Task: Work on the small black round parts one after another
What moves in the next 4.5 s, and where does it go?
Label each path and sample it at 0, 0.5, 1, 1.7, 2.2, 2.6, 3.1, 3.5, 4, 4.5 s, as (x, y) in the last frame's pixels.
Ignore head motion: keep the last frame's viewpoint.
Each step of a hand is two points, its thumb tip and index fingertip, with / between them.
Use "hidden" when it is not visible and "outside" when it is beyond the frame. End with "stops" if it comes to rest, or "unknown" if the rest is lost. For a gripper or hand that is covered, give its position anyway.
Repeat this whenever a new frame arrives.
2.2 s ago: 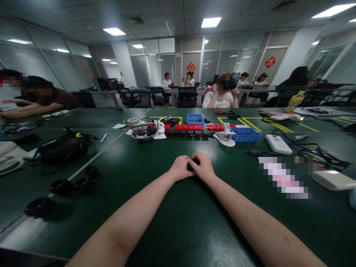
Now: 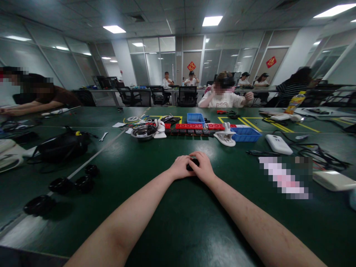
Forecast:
black round threaded base: (190, 166) (191, 165) (189, 162) (188, 158) (188, 159) (189, 164) (229, 193) (303, 219) (300, 205) (300, 205)
black round ring cap: (195, 161) (194, 160) (200, 155) (200, 157) (199, 157) (199, 158) stops
right hand: (190, 161)/(189, 157) (187, 162)/(191, 157) (195, 155)/(197, 151) (199, 158)/(199, 154) (189, 163)/(189, 156) (188, 165)/(188, 167) (229, 194)/(229, 197) (302, 223)/(308, 220) (294, 188)/(300, 179) (197, 151)/(202, 144)

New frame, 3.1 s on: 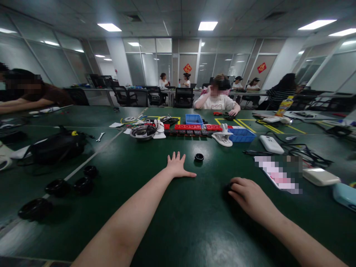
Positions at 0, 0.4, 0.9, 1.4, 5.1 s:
black round threaded base: (229, 190) (295, 211) (292, 199) stops
black round ring cap: (199, 158) (199, 158) (199, 158) (197, 158) (304, 199)
right hand: (230, 190)/(229, 193) (295, 214)/(300, 211) (288, 183)/(292, 175) (197, 151)/(201, 145) unknown

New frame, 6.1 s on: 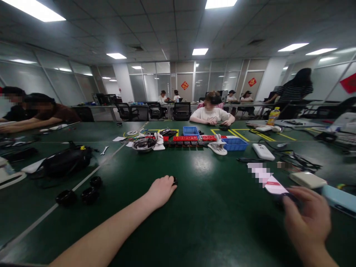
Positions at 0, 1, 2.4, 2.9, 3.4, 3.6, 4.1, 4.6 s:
black round part with ring: (174, 182) (189, 167) (190, 169) (189, 171) (190, 170) (190, 170) (187, 172) (190, 171)
left hand: (176, 186)/(173, 184) (190, 173)/(186, 168) (190, 175)/(189, 169) (191, 180)/(192, 168) (194, 178)/(189, 168) (193, 178)/(189, 170) (190, 181)/(191, 173) (195, 182)/(190, 168)
right hand: (275, 194)/(275, 189) (188, 164)/(188, 160) (188, 168)/(187, 165) (190, 170)/(184, 166) (188, 166)/(189, 162) (187, 166)/(190, 166) (192, 171)/(186, 173) (188, 166)/(188, 164)

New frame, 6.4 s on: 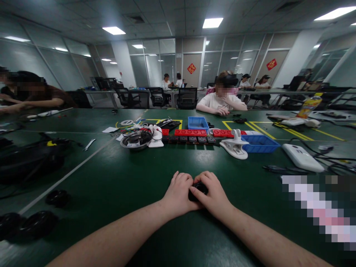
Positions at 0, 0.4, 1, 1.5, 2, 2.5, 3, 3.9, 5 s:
left hand: (202, 204)/(197, 187) (196, 204)/(197, 194) (206, 211)/(199, 184) (197, 204)/(198, 186) (200, 211)/(201, 184) (206, 213)/(198, 184) (200, 205)/(197, 189) (204, 217)/(200, 184) (201, 209)/(201, 184)
right hand: (192, 187)/(194, 185) (200, 198)/(192, 202) (195, 187)/(195, 183) (198, 190)/(193, 186) (195, 196)/(191, 196) (191, 189)/(195, 184) (190, 191)/(194, 187) (192, 191)/(194, 184) (199, 193)/(189, 190)

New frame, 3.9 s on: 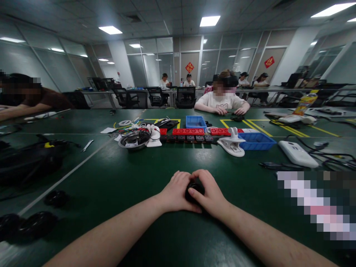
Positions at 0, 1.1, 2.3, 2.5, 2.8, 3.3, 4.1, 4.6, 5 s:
left hand: (201, 214)/(197, 182) (198, 206)/(198, 181) (197, 204)/(196, 188) (201, 208)/(198, 183) (202, 206)/(194, 184) (197, 203)/(196, 187) (201, 210)/(198, 183) (196, 200)/(193, 185) (195, 199)/(195, 184)
right hand: (188, 188)/(190, 182) (195, 190)/(186, 188) (196, 190)/(188, 192) (193, 186)/(188, 178) (193, 181)/(192, 176) (189, 186)/(188, 185) (190, 190)/(191, 185) (188, 186)/(194, 183) (196, 189)/(187, 186)

